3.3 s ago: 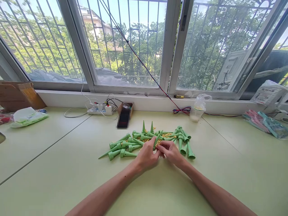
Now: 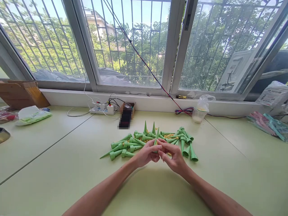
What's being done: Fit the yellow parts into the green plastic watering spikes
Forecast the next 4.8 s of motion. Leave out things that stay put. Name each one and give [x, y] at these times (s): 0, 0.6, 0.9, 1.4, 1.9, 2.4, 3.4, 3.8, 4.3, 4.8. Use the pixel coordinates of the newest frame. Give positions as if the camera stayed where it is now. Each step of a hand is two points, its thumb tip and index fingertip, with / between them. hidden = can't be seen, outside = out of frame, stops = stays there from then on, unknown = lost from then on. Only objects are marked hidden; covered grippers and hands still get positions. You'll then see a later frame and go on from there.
green plastic watering spike: [156, 140] [157, 140] [157, 141] [157, 140] [151, 135] [153, 135] [155, 136] [154, 135] [151, 133] [150, 134]
left hand: [162, 146]/[164, 145] [162, 146]/[163, 146] [163, 147]/[163, 146] [162, 143]/[162, 145] [154, 132]/[155, 136] [158, 134]/[156, 136] [159, 138]/[157, 143] [158, 138]/[157, 142] [154, 134]/[153, 138] [153, 134]/[153, 136]
right hand: [160, 152]/[154, 143] [160, 151]/[154, 144] [159, 152]/[157, 138] [159, 152]/[158, 137] [168, 138]/[168, 133] [166, 141]/[164, 138] [159, 149]/[155, 151] [160, 147]/[157, 150] [164, 140]/[159, 139] [166, 138]/[161, 137]

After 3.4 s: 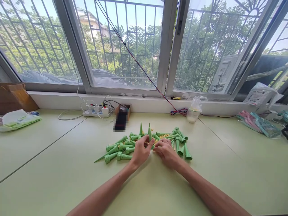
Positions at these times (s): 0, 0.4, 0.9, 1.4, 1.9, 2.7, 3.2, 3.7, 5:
left hand: [155, 140]/[152, 144] [154, 139]/[153, 143] [150, 136]/[149, 140] [149, 136]/[148, 138] [150, 136]/[150, 137] [150, 138]/[151, 135] [151, 138]/[152, 135] [152, 138]/[152, 136] [153, 139]/[152, 136]
right hand: [155, 150]/[151, 153] [156, 148]/[153, 152] [159, 142]/[154, 140] [161, 139]/[157, 138] [160, 140]/[157, 139] [161, 139]/[158, 138] [161, 140]/[158, 139] [158, 141]/[156, 143] [156, 143]/[155, 144]

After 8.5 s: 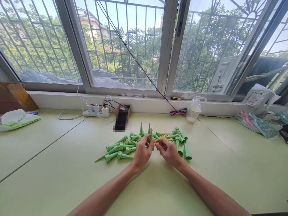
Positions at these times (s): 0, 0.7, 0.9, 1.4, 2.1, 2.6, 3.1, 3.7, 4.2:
left hand: [154, 140]/[153, 137] [154, 140]/[153, 137] [154, 140]/[153, 137] [154, 141]/[154, 138] [154, 140]/[154, 139] [156, 141]/[156, 143] stops
right hand: [156, 144]/[155, 145] [156, 144]/[155, 145] [156, 144]/[155, 147] [156, 143]/[159, 151] [156, 144]/[156, 146] [157, 143]/[157, 147] [157, 143]/[158, 148] [157, 142]/[161, 149] [158, 141]/[161, 150]

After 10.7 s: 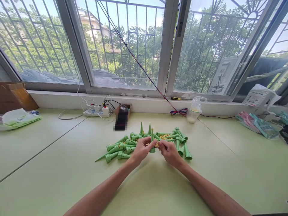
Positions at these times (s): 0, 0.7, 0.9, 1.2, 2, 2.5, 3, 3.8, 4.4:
right hand: [158, 142]/[161, 151] [158, 143]/[161, 151] [158, 143]/[161, 151] [158, 143]/[161, 151] [158, 143]/[161, 152] [158, 142]/[161, 152] [158, 142]/[161, 152] [158, 142]/[162, 153] [165, 137]/[163, 142]

